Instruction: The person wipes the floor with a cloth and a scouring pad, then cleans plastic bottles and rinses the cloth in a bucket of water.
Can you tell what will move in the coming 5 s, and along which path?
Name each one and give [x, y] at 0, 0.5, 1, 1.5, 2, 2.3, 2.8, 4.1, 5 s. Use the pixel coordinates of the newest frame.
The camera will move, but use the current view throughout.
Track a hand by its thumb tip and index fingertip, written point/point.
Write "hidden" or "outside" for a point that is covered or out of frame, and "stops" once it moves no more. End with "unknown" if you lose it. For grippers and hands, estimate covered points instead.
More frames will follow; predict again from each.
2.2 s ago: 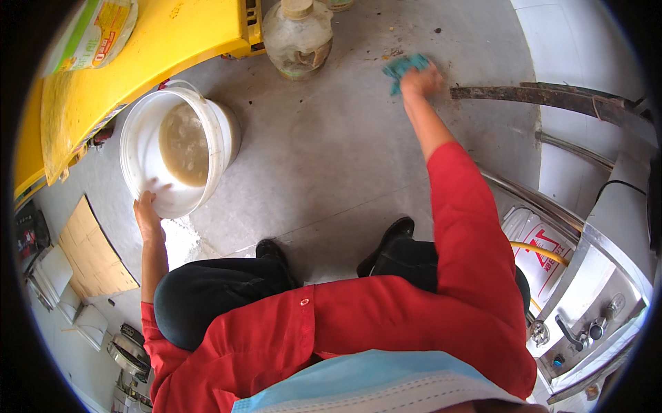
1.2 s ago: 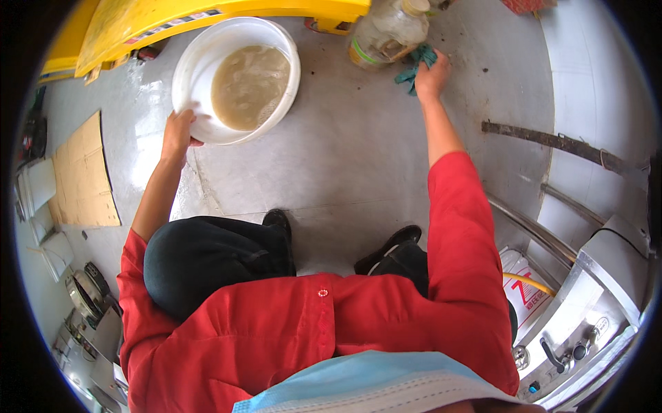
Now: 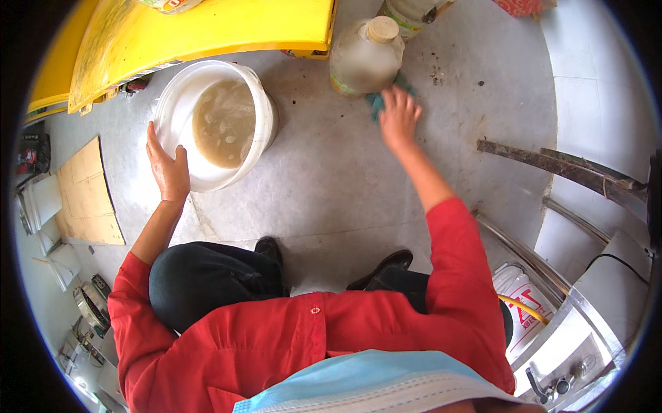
teal cloth: [389, 98] [375, 133] [303, 91] [387, 143] [280, 161] [427, 149] [209, 203] [143, 241] [161, 161]
white plastic bucket: [214, 126] [213, 126] [211, 125] [165, 145] [150, 163] [161, 165] [137, 169] stops
left hand: [178, 147]/[151, 121] [177, 144]/[152, 121] [165, 139]/[162, 126] [133, 167]/[130, 159] [123, 181]/[121, 176] [128, 173]/[127, 171] [194, 212]/[200, 205] [149, 245]/[143, 242] [160, 172]/[153, 166]
right hand: [385, 115]/[382, 87] [362, 150]/[365, 123] [311, 104]/[301, 83] [381, 159]/[379, 138] [301, 174]/[287, 168] [414, 158]/[422, 137] [227, 215]/[220, 194] [289, 150]/[284, 145] [279, 158]/[277, 151]

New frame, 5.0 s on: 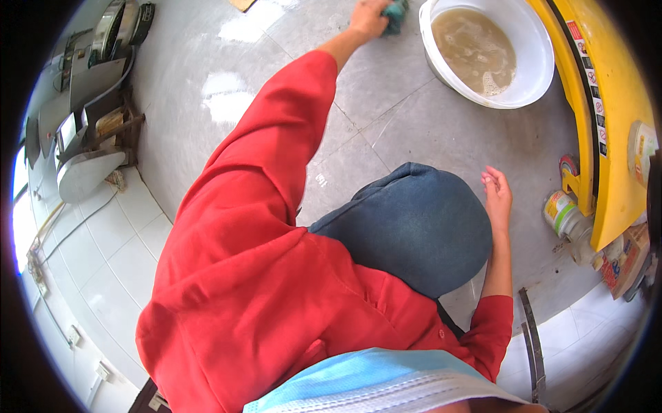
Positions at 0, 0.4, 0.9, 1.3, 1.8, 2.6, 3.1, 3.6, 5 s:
teal cloth: [393, 14] [319, 123] [334, 21] [319, 87] [390, 42] [415, 95] [415, 140] [520, 140] [540, 128]
left hand: [379, 18]/[379, 5] [326, 151]/[328, 128] [341, 41]/[336, 23] [321, 105]/[310, 83] [383, 69]/[389, 47] [392, 117]/[407, 100] [391, 170]/[409, 167] [498, 141]/[519, 142] [553, 104]/[544, 108]
right hand: [489, 178]/[488, 168] [495, 185]/[494, 175] [508, 202]/[508, 191] [492, 204]/[492, 193] [495, 207]/[496, 197] [498, 213]/[499, 204] [472, 213]/[475, 203] [472, 225]/[475, 216] [479, 192]/[481, 182]

